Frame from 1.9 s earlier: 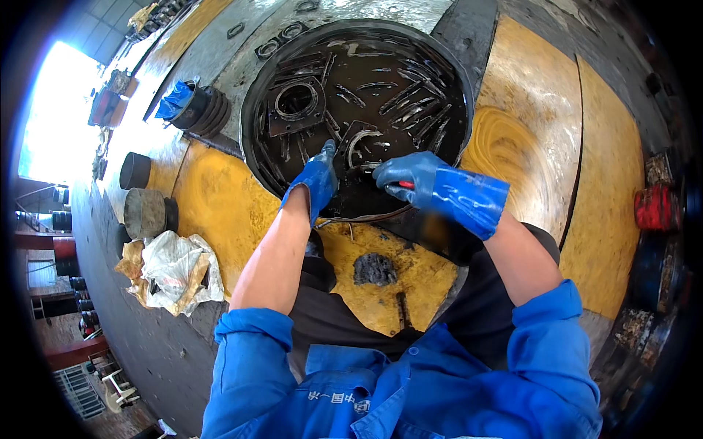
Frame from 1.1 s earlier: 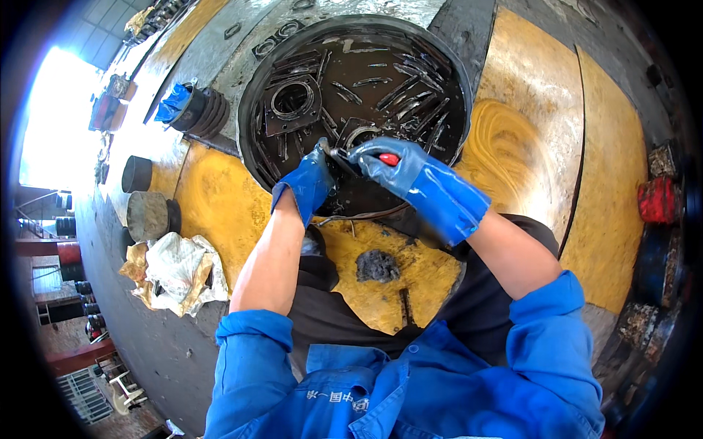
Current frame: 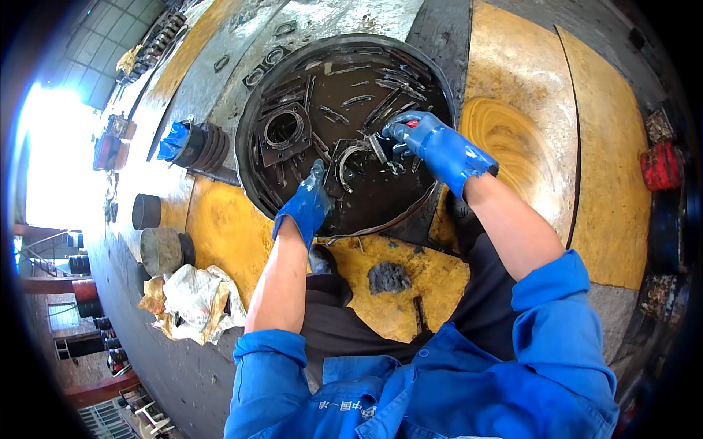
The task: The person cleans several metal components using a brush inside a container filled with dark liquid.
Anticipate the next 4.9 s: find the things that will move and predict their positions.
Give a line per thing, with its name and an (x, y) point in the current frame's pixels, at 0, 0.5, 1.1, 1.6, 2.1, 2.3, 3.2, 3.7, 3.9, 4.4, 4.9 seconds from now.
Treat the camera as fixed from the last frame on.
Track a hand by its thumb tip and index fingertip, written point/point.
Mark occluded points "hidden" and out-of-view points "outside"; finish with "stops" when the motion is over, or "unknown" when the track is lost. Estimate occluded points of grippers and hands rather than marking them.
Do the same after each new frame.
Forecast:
paintbrush with red-tipped handle: (384, 143) (383, 137) (385, 150) (352, 159) (364, 147) (362, 151) (390, 141) (402, 134) (389, 138) (387, 145) (368, 150)
square metal plate with ring collar: (354, 166) (362, 167) (324, 150) (324, 139) (349, 144) (349, 145) (340, 145) (375, 152) (369, 159) (323, 157) (331, 156)
left hand: (324, 173)/(332, 176) (341, 167)/(349, 173) (303, 160)/(309, 155) (304, 152)/(308, 151) (331, 155)/(336, 162) (330, 157)/(332, 156) (302, 172)/(310, 166) (349, 165)/(361, 167) (357, 176)/(367, 173) (340, 170)/(366, 176) (344, 167)/(369, 175)
right hand: (389, 128)/(387, 131) (385, 123)/(382, 125) (398, 128)/(390, 129) (371, 172)/(364, 164) (386, 126)/(377, 128) (390, 128)/(380, 132) (401, 117)/(396, 120) (402, 118)/(390, 121) (383, 123)/(383, 131) (382, 145)/(378, 138) (369, 156)/(359, 144)

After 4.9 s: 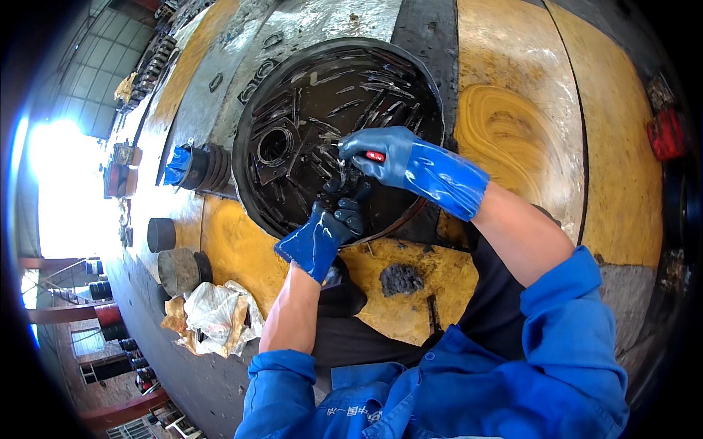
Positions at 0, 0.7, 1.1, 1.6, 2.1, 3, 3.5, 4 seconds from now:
paintbrush with red-tipped handle: (354, 160) (375, 166) (332, 126) (305, 164) (313, 167) (325, 168) (328, 167) (334, 151)
square metal plate with ring collar: (323, 168) (297, 165) (299, 163) (293, 165) (298, 169) (285, 169) (289, 165) (311, 161)
left hand: (337, 178)/(363, 182) (310, 179)/(345, 180) (316, 179)/(351, 179) (317, 177)/(338, 178) (311, 183)/(326, 182) (299, 178)/(321, 179) (303, 175)/(326, 180) (317, 171)/(334, 191)
right hand: (356, 166)/(343, 156) (369, 165)/(366, 162) (360, 106)/(349, 108) (324, 156)/(314, 154) (340, 150)/(326, 149) (340, 148)/(334, 149) (343, 150)/(335, 149) (348, 153)/(333, 140)

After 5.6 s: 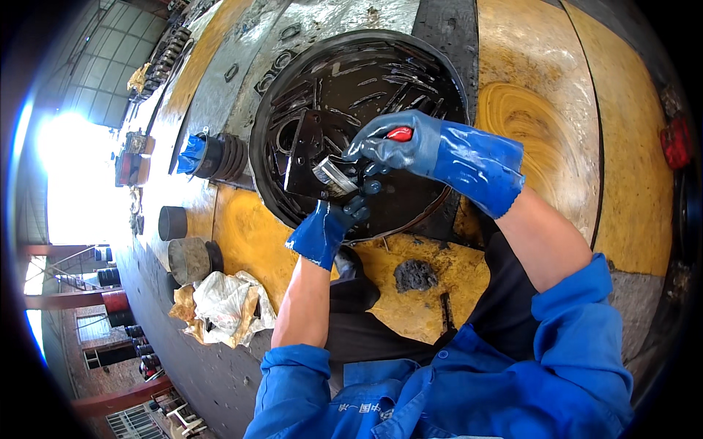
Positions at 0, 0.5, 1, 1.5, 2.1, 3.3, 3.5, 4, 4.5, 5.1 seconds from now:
paintbrush with red-tipped handle: (347, 168) (366, 142) (423, 114) (427, 122) (425, 123) (385, 123) (374, 125) (361, 159) (391, 164) (360, 156)
square metal plate with ring collar: (316, 157) (319, 153) (355, 162) (387, 186) (409, 190) (325, 151) (326, 148) (329, 143) stops
left hand: (331, 177)/(351, 176) (339, 166)/(363, 171) (346, 178)/(362, 183) (374, 195)/(383, 204) (386, 200)/(395, 201) (305, 153)/(303, 157) (302, 151)/(308, 150) (306, 147)/(311, 143) stops
right hand: (366, 151)/(359, 147) (381, 135)/(373, 129) (434, 90)/(429, 94) (434, 96)/(431, 100) (435, 95)/(430, 101) (403, 100)/(395, 103) (396, 99)/(383, 105) (371, 140)/(364, 142) (391, 144)/(390, 146) (376, 122)/(366, 130)

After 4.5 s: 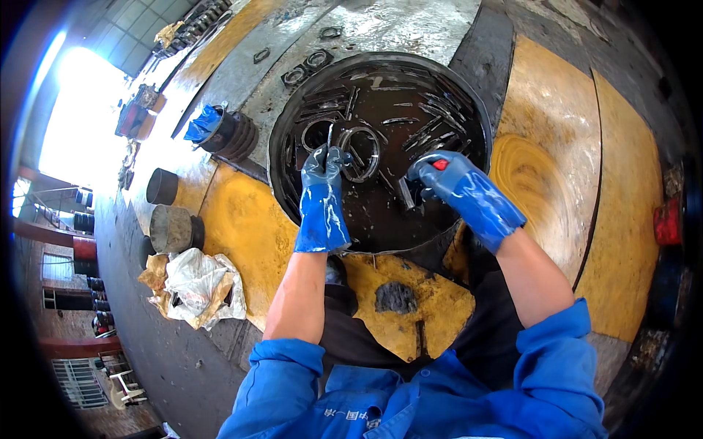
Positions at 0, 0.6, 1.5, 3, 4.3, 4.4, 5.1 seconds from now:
paintbrush with red-tipped handle: (413, 188) (386, 173) (388, 164) (393, 156) (442, 139) (442, 138) (435, 148)
square metal plate with ring collar: (356, 154) (358, 150) (363, 150) (372, 153) (322, 67) (308, 45) (375, 32)
left hand: (338, 149)/(339, 144) (336, 148)/(339, 146) (344, 146)/(346, 143) (358, 152)/(351, 142) (318, 108)/(306, 102) (301, 99)/(300, 84) (379, 195)/(367, 211)
right hand: (419, 169)/(415, 170) (411, 145)/(397, 150) (399, 158)/(393, 154) (417, 140)/(406, 142) (464, 125)/(456, 125) (463, 125)/(455, 127) (446, 136)/(441, 135)

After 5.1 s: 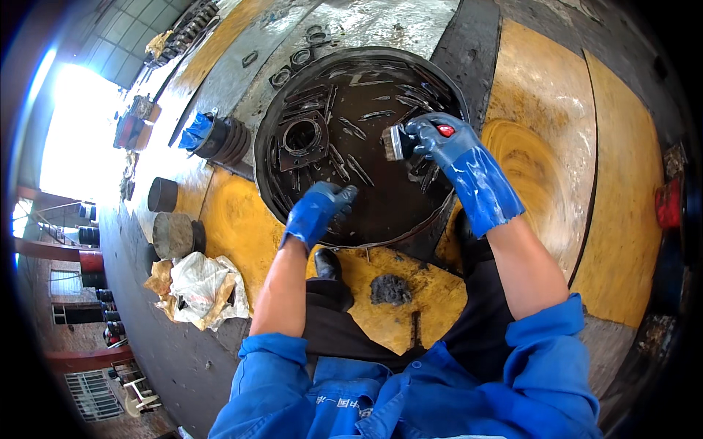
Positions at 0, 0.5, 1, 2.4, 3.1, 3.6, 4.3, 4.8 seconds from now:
paintbrush with red-tipped handle: (408, 139) (409, 165) (401, 174) (379, 196) (365, 210) (367, 197) (394, 170) (387, 184)
square metal plate with ring collar: hidden hidden (366, 192) (358, 201) (351, 203) (357, 193) (371, 188) (370, 188)
left hand: (357, 190)/(349, 207) (388, 175)/(373, 191) (375, 199)/(371, 205) (358, 202)/(360, 199) (342, 191)/(346, 205) (345, 182)/(356, 206) (358, 185)/(364, 205) (370, 186)/(362, 193)
right hand: (417, 127)/(414, 127) (410, 153)/(409, 152) (401, 156)/(401, 153) (384, 204)/(378, 199) (362, 213)/(358, 209) (371, 208)/(361, 204) (391, 169)/(392, 165) (391, 192)/(390, 188)

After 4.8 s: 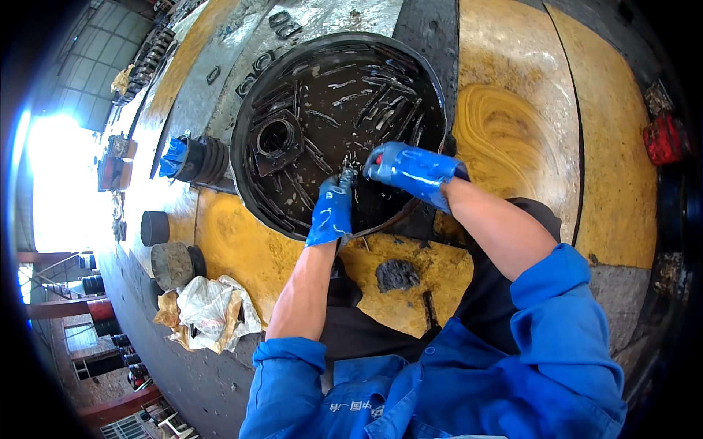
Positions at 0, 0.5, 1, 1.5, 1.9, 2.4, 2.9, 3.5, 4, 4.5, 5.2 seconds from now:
paintbrush with red-tipped handle: (370, 168) (352, 156) (354, 158) (370, 167) (380, 166) (373, 175) (354, 183) (356, 181) (359, 140) (359, 128) (359, 145)
square metal plate with ring collar: (354, 176) (335, 164) (335, 165) (341, 174) (353, 184) (354, 190) (346, 194) (349, 185) (334, 179) (322, 163) (303, 154)
left hand: (353, 173)/(347, 182) (314, 150)/(324, 156) (311, 155)/(323, 161) (311, 160)/(327, 170) (335, 173)/(349, 188) (335, 176)/(346, 191) (328, 173)/(343, 190) (333, 166)/(344, 184) (316, 178)/(306, 158) (276, 154)/(289, 142) (305, 185)/(311, 181)
right hand: (375, 175)/(374, 171) (360, 162)/(353, 155) (363, 165)/(357, 156) (370, 161)/(366, 157) (384, 147)/(381, 155) (383, 151)/(379, 155) (363, 172)/(359, 176) (363, 169)/(358, 171) (381, 111)/(373, 114) (393, 105)/(383, 107) (394, 124)/(382, 127)

